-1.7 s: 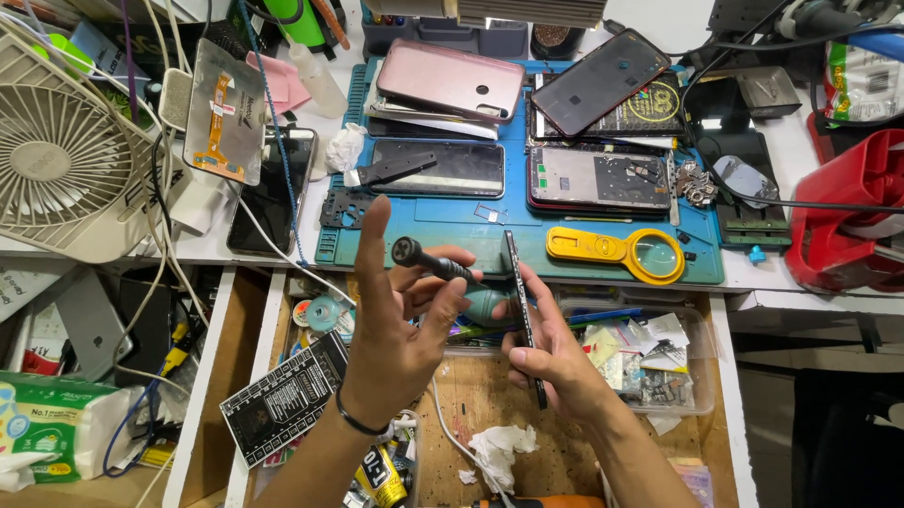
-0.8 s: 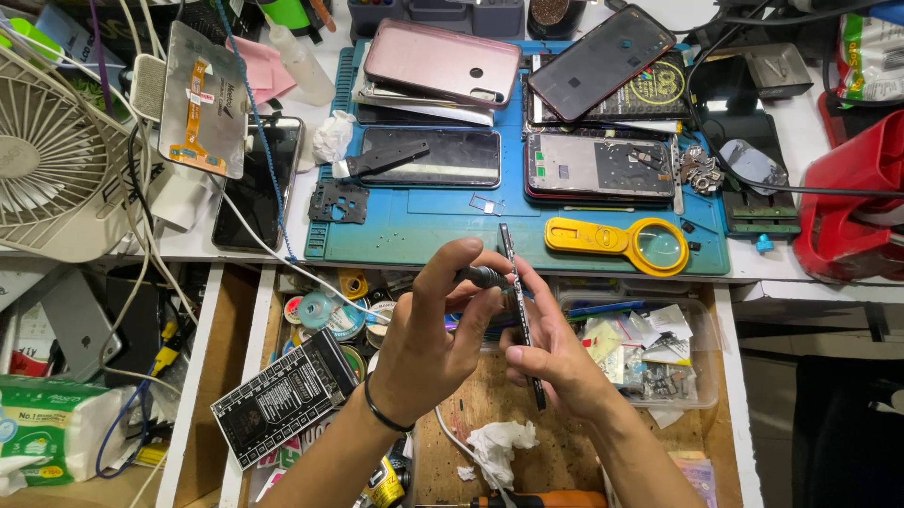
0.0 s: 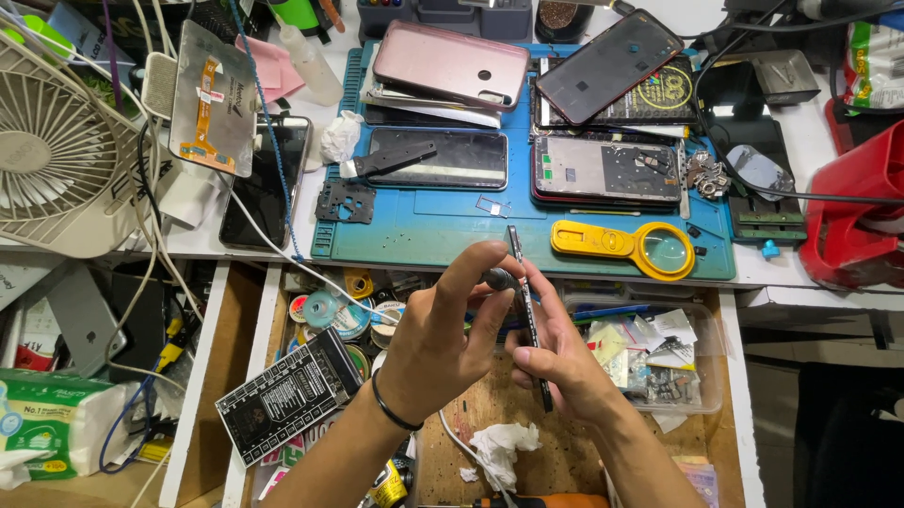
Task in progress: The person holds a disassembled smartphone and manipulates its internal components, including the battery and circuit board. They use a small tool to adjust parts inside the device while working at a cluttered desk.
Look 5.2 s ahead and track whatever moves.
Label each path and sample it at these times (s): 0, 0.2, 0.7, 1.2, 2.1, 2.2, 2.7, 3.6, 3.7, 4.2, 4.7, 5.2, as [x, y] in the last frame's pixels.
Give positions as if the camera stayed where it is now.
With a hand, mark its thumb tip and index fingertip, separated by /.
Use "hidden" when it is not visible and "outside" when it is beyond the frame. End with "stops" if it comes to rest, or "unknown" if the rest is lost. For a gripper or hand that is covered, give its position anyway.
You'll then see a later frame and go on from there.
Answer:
opened smartphone with exposed battery: [530, 317] [530, 319] [530, 323] [526, 326] [526, 334] [525, 337] [524, 338] [527, 337] [527, 336] [528, 336] [527, 336] [520, 337]
left hand: [505, 302]/[492, 249] [504, 303]/[500, 251] [508, 303]/[489, 250] [508, 299]/[487, 253] [512, 301]/[491, 254] [512, 302]/[495, 252] [521, 305]/[503, 252] [527, 303]/[498, 250] [527, 303]/[500, 250] [525, 300]/[498, 252] [525, 305]/[497, 253] [531, 306]/[497, 252]
right hand: [514, 350]/[522, 260] [510, 350]/[508, 259] [502, 352]/[510, 259] [506, 354]/[514, 260] [506, 355]/[512, 269] [504, 357]/[510, 268] [502, 356]/[510, 266] [505, 356]/[513, 270] [505, 357]/[511, 269] [505, 353]/[510, 270] [506, 353]/[507, 275] [496, 355]/[517, 254]

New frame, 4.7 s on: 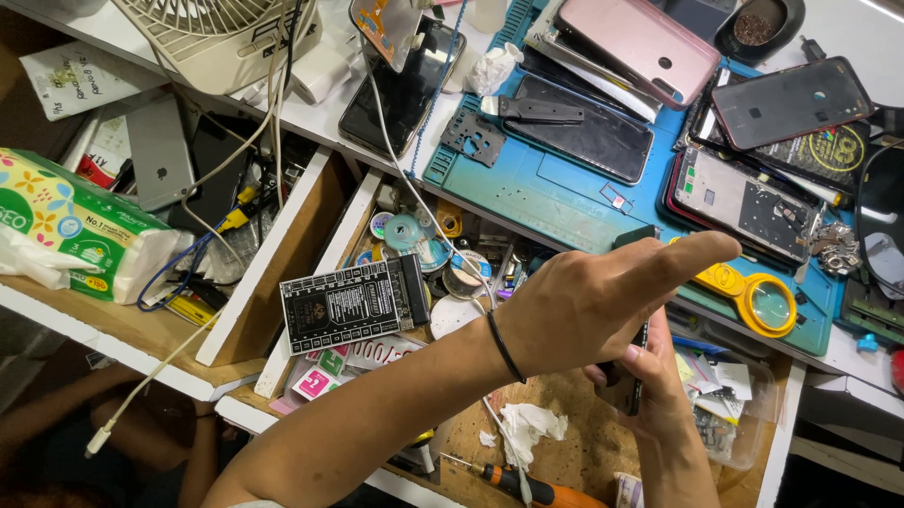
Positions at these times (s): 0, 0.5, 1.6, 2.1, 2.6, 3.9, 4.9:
opened smartphone with exposed battery: [637, 336] [638, 334] [658, 318] [706, 306] [639, 299] [636, 305] [617, 325]
black precision screwdriver: hidden hidden [686, 205] [588, 321] hidden hidden hidden
left hand: [651, 306]/[712, 245] [660, 309]/[713, 245] [642, 256]/[595, 126] [554, 315]/[550, 299] [679, 278]/[649, 276] [666, 246]/[631, 263] [668, 272]/[648, 285]
right hand: [620, 345]/[626, 270] [622, 343]/[651, 253] [629, 340]/[749, 271] [629, 327]/[827, 305] [567, 338]/[720, 304] [620, 341]/[747, 272] [638, 325]/[596, 312]

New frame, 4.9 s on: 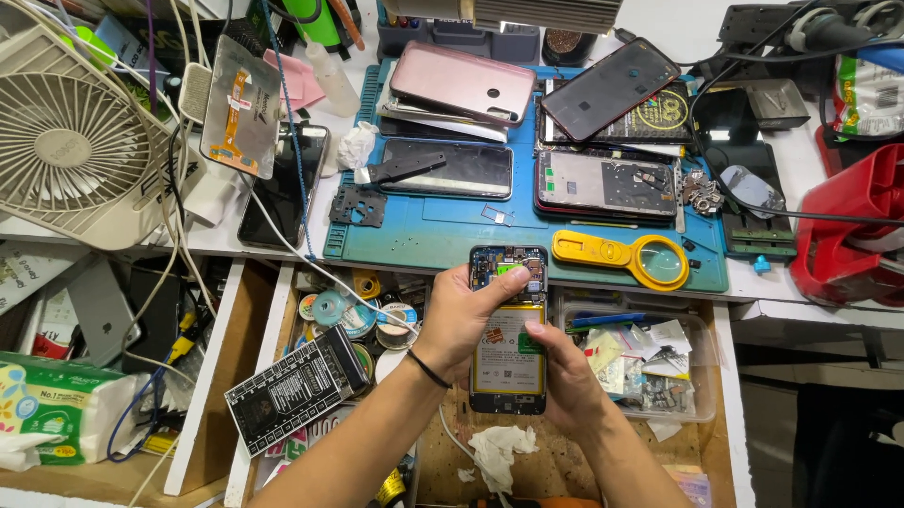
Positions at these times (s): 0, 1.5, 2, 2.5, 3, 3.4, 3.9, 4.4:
opened smartphone with exposed battery: [508, 330] [586, 297] [584, 299] [591, 295] [593, 295] [595, 296] [602, 292] [590, 295]
white charging cable: [373, 308] [389, 322] [377, 332] [368, 332] [360, 329] [355, 337] [314, 335] [302, 337]
left hand: [525, 272]/[515, 287] [540, 473]/[544, 459] [549, 391]/[544, 391] [537, 382]/[532, 385] [531, 388]/[537, 364] [531, 387]/[529, 371] [529, 381]/[524, 379] [527, 385]/[519, 381]
right hand: [531, 323]/[498, 323] [592, 300]/[582, 255] [593, 298]/[579, 259] [589, 300]/[587, 259] [595, 296]/[595, 258] [594, 298]/[596, 258] [594, 303]/[610, 260] [580, 309]/[591, 261]

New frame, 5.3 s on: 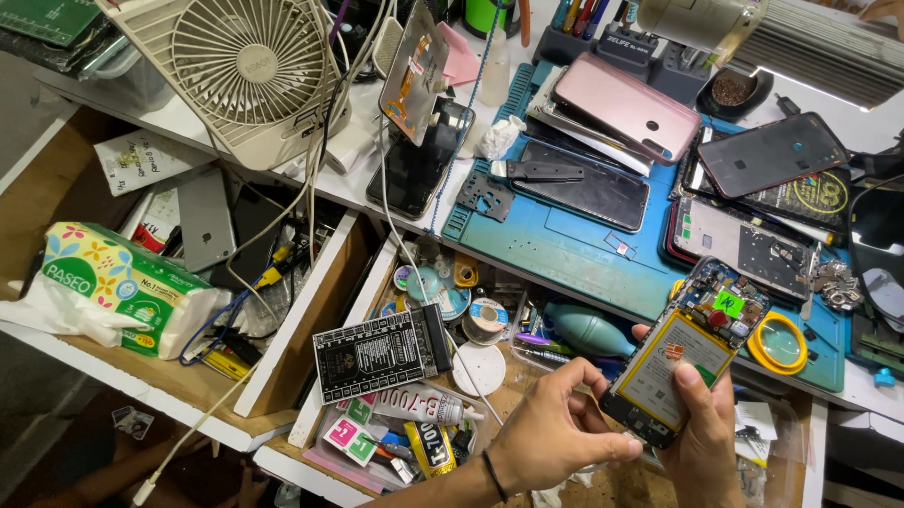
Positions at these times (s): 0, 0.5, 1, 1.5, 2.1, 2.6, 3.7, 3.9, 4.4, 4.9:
opened smartphone with exposed battery: [685, 351] [638, 367] [646, 363] [637, 358] [642, 354] [630, 340] [624, 342] [620, 350] stops
white charging cable: [428, 303] [439, 306] [440, 313] [432, 312] [442, 322] [443, 314] [447, 311] [450, 312] [478, 395] [453, 324]
left hand: [638, 449]/[607, 406] [584, 375]/[655, 383] [620, 399]/[661, 374] [626, 414]/[639, 349] [638, 433]/[635, 347] [636, 417]/[622, 334] [645, 417]/[611, 337] [644, 403]/[606, 348] [576, 301]/[560, 265] [547, 366]/[553, 360]
right hand: [684, 366]/[680, 322] [645, 378]/[641, 339] [649, 377]/[684, 307] [648, 381]/[669, 307] [630, 383]/[657, 304] [617, 372]/[638, 300] [613, 374]/[630, 303] [618, 375]/[632, 301] [624, 372]/[634, 302] [617, 377]/[627, 304]

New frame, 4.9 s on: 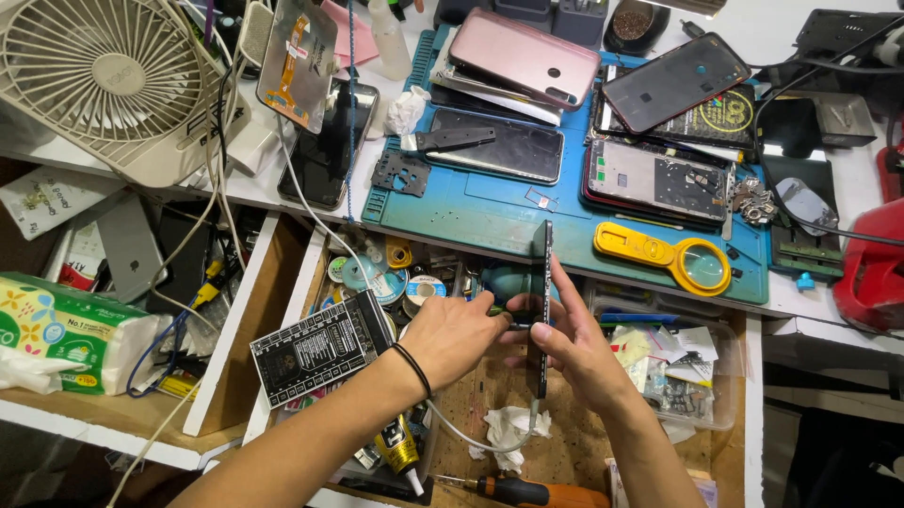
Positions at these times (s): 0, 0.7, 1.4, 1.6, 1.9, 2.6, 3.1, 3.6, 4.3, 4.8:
black precision screwdriver: [514, 326] [511, 327] [414, 211] [469, 234] [526, 266] [533, 270] [534, 272] [538, 272] hidden hidden
white charging cable: [376, 308] [374, 287] [402, 340] [433, 394] [381, 275] [381, 273] [380, 275] [373, 285] [361, 285] [365, 281]
left hand: [487, 332]/[493, 325] [486, 319]/[483, 315] [451, 247]/[436, 216] [509, 261]/[435, 168] [544, 292]/[523, 233] [545, 291]/[535, 234] [544, 291]/[538, 239] [543, 293]/[544, 241] [540, 291]/[544, 237] [532, 295]/[532, 246]
right hand: [537, 331]/[549, 258] [538, 328]/[559, 251] [539, 323]/[552, 256] [537, 323]/[567, 245] [539, 320]/[568, 244] [538, 322]/[549, 254] [539, 319]/[546, 253] [534, 324]/[547, 255] [535, 324]/[539, 267] [521, 326]/[535, 279]

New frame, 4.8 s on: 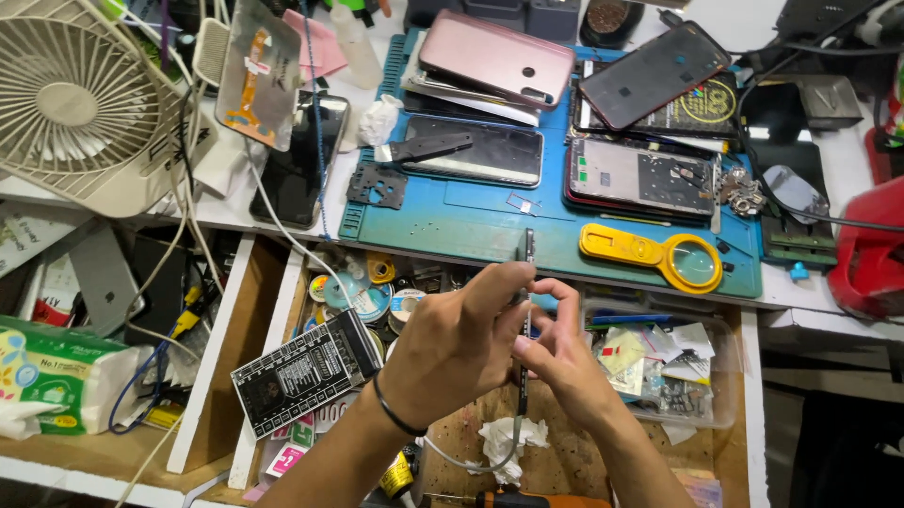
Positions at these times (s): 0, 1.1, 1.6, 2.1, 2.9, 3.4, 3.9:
white charging cable: [350, 303] [373, 289] [367, 293] [368, 292] [350, 304] stops
left hand: [522, 313]/[516, 267] [527, 312]/[528, 276] [531, 308]/[533, 280] [529, 310]/[525, 275] [525, 310]/[529, 267] [524, 313]/[521, 265] [528, 313]/[517, 266]
right hand: [514, 343]/[528, 291] [522, 337]/[532, 289] [524, 336]/[534, 285] [525, 335]/[534, 285] [526, 335]/[535, 285] [533, 334]/[547, 286] [531, 328]/[541, 287]

